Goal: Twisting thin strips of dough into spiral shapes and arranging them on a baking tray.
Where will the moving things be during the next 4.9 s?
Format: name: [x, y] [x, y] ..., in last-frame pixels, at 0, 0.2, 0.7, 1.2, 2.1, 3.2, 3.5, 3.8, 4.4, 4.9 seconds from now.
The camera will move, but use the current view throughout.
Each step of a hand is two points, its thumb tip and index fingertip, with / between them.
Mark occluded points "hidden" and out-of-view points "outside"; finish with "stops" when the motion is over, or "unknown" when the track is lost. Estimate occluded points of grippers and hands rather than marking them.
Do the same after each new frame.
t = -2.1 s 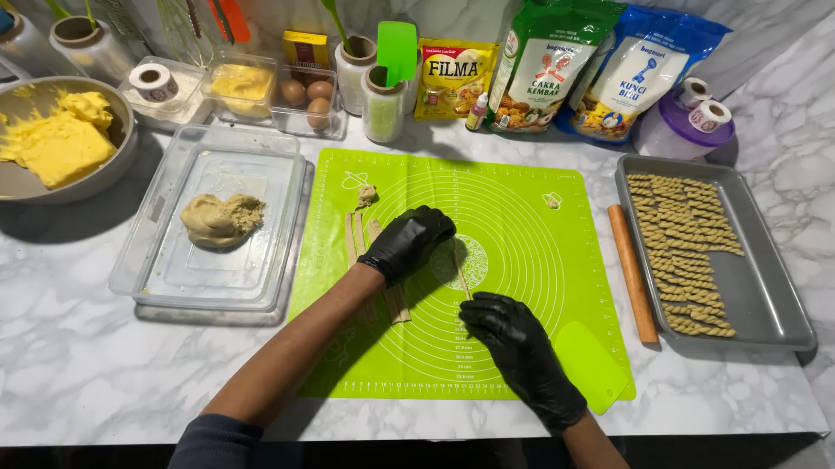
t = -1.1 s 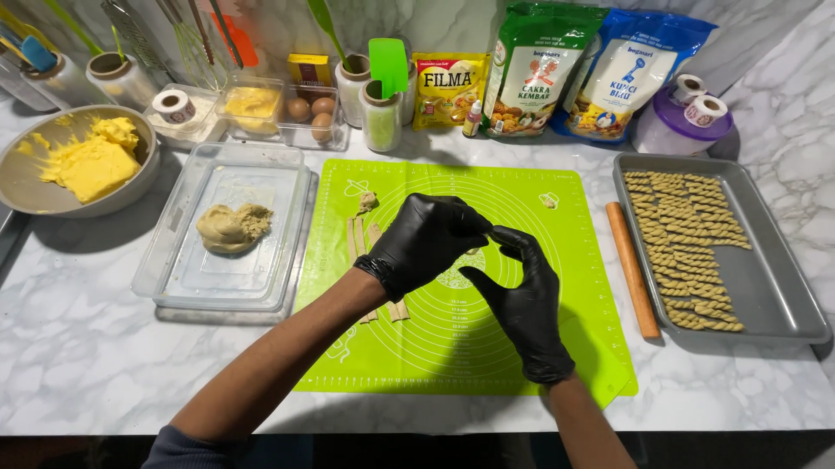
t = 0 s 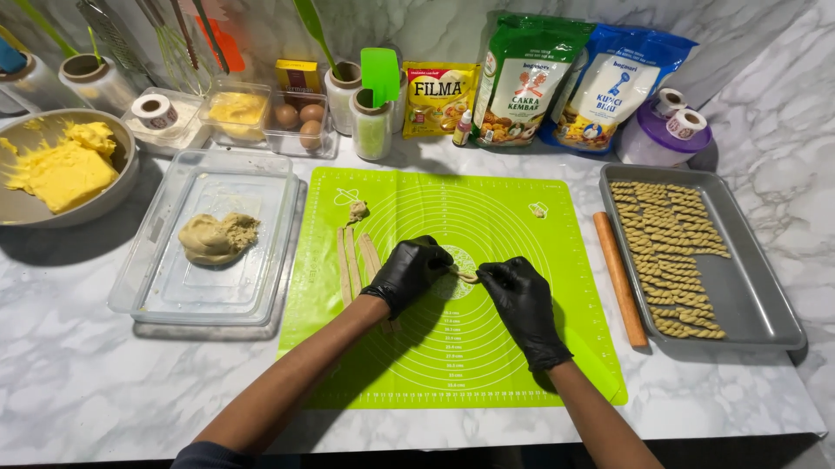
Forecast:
thin dough strip: [465, 276] [466, 268] [451, 236] [451, 226] [463, 247] stops
green plastic dough scraper: [590, 365] [590, 365] [590, 365] [590, 365] [590, 365] [568, 336] [553, 337] [510, 274] [450, 218] [514, 261]
left hand: [450, 274]/[453, 266] [449, 269]/[450, 267] [432, 242]/[434, 240] [432, 234]/[432, 235] [439, 247]/[435, 248] [456, 250]/[467, 229] [440, 242]/[448, 236] [442, 245]/[441, 243] stops
right hand: [478, 274]/[485, 268] [482, 250]/[487, 248] [459, 194]/[478, 211] [452, 170]/[462, 200] [481, 242]/[485, 243] [551, 356]/[597, 333] [540, 351]/[580, 327] [497, 275]/[526, 259] [442, 226]/[462, 210] [494, 263]/[520, 248]

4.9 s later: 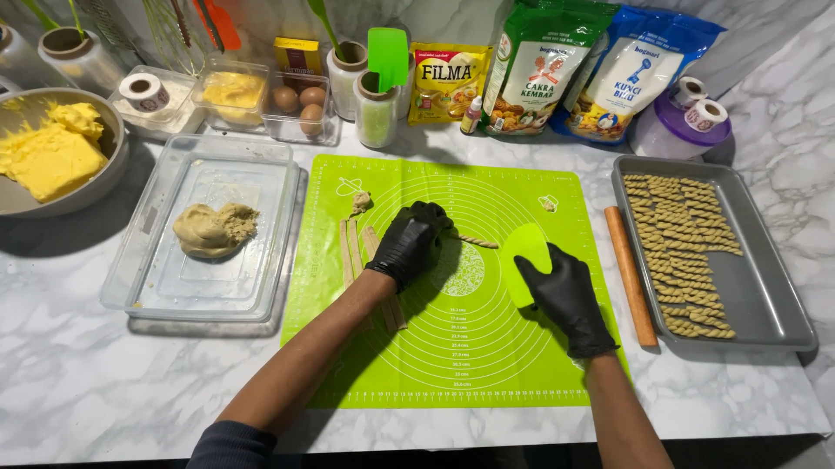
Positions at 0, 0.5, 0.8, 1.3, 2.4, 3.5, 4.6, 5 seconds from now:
thin dough strip: [475, 241] [475, 240] [472, 242] [475, 238] [738, 252] [728, 257] stops
green plastic dough scraper: [524, 258] [511, 230] [524, 253] stops
tiny dough scrap: hidden hidden hidden hidden [503, 239] [503, 239] [503, 239] [513, 265]
left hand: [443, 236]/[444, 230] [457, 234]/[448, 222] [458, 234]/[449, 225] [455, 236]/[452, 229] [708, 250]/[709, 251] [601, 220]/[600, 220] [447, 228]/[445, 220] [504, 277]/[510, 269]
right hand: [505, 261]/[531, 245] [495, 227]/[523, 216] [515, 254]/[554, 227] [488, 243]/[488, 238] [753, 255]/[755, 255] [680, 260]/[677, 253] [554, 237]/[551, 216] [554, 231]/[549, 213]

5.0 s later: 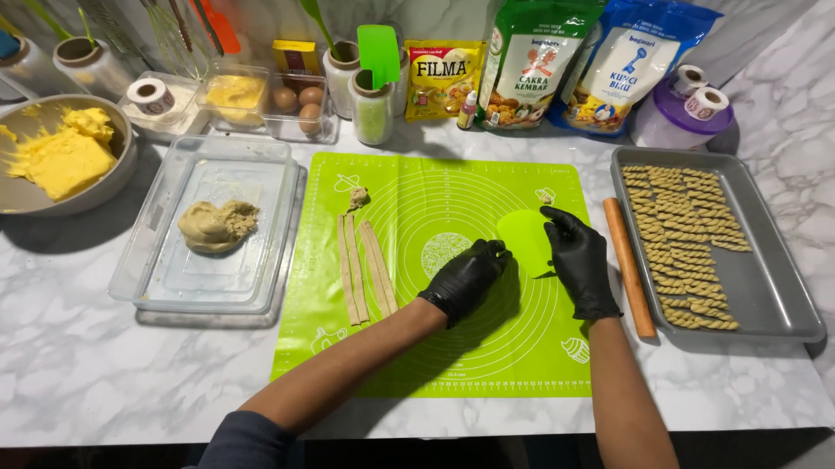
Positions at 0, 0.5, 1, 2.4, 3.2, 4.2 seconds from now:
thin dough strip: [381, 267] [381, 267] [381, 267] [445, 258] [490, 248] [474, 246]
green plastic dough scraper: [524, 241] [593, 223] [563, 239] stops
left hand: [501, 269]/[507, 261] [552, 195]/[556, 188] [446, 201]/[451, 192] [424, 223]/[426, 208] [455, 251]/[449, 244] [436, 238]/[440, 235]
right hand: [548, 222]/[544, 204] [623, 219]/[629, 202] [591, 226]/[591, 214] [455, 304]/[450, 279] [524, 263]/[523, 246] [502, 242]/[500, 234]

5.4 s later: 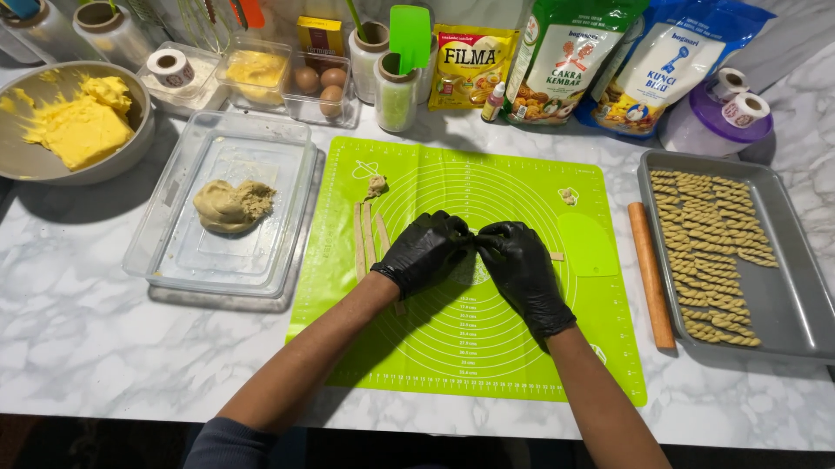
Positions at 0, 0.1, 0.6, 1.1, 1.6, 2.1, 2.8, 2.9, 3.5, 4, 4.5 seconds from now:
thin dough strip: [478, 242] [476, 243] hidden hidden hidden hidden [533, 250] [531, 248] [465, 243] [472, 242] [530, 257]
left hand: [470, 253]/[468, 245] [470, 250]/[468, 239] [480, 257]/[478, 247] [490, 263]/[493, 244] [494, 268]/[501, 244] [507, 277]/[512, 246] [521, 289]/[528, 246] [524, 288]/[530, 246] [534, 294]/[544, 251] [545, 296]/[556, 259] [530, 289]/[531, 232]
right hand: [477, 246]/[474, 239] [478, 247]/[476, 240] [487, 249]/[483, 242] [501, 252]/[495, 246] [508, 254]/[505, 244] [520, 259]/[514, 247] [544, 257]/[535, 241] [546, 258]/[535, 247] [558, 265]/[549, 253] [562, 264]/[559, 254] [549, 266]/[561, 233]

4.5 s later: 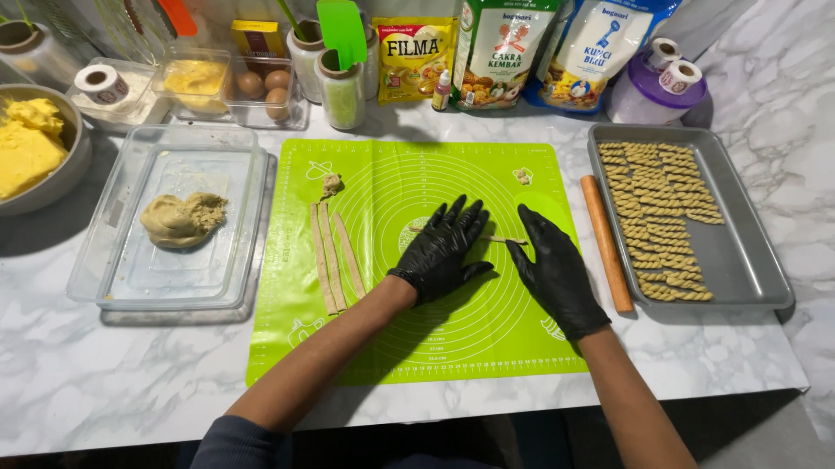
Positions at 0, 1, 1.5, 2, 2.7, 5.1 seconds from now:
thin dough strip: [491, 238] [464, 292] [457, 316] [464, 317] [466, 220] [430, 269]
left hand: [493, 269]/[489, 214] [455, 376]/[464, 310] [429, 371]/[444, 312] [397, 277]/[415, 271] [430, 232]/[434, 203] [413, 216]/[416, 208]
right hand: [509, 245]/[517, 212] [458, 348]/[469, 295] [466, 367]/[471, 317] [520, 314]/[516, 303] [471, 274]/[499, 235] unknown

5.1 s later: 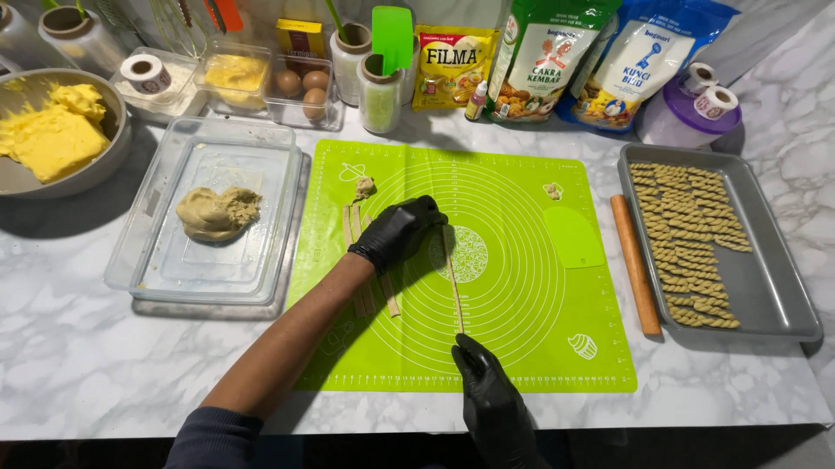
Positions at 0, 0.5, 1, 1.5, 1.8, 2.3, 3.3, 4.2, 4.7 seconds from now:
thin dough strip: [454, 280] [496, 282] [508, 274] [512, 262] [489, 280] [482, 270] [469, 233] stops
left hand: [441, 226]/[443, 218] [494, 256]/[531, 243] [514, 257]/[537, 245] [521, 243]/[526, 223] [466, 264]/[473, 250] [453, 265]/[457, 255] [442, 239]/[438, 238] [436, 243]/[435, 237] [435, 239]/[432, 232]

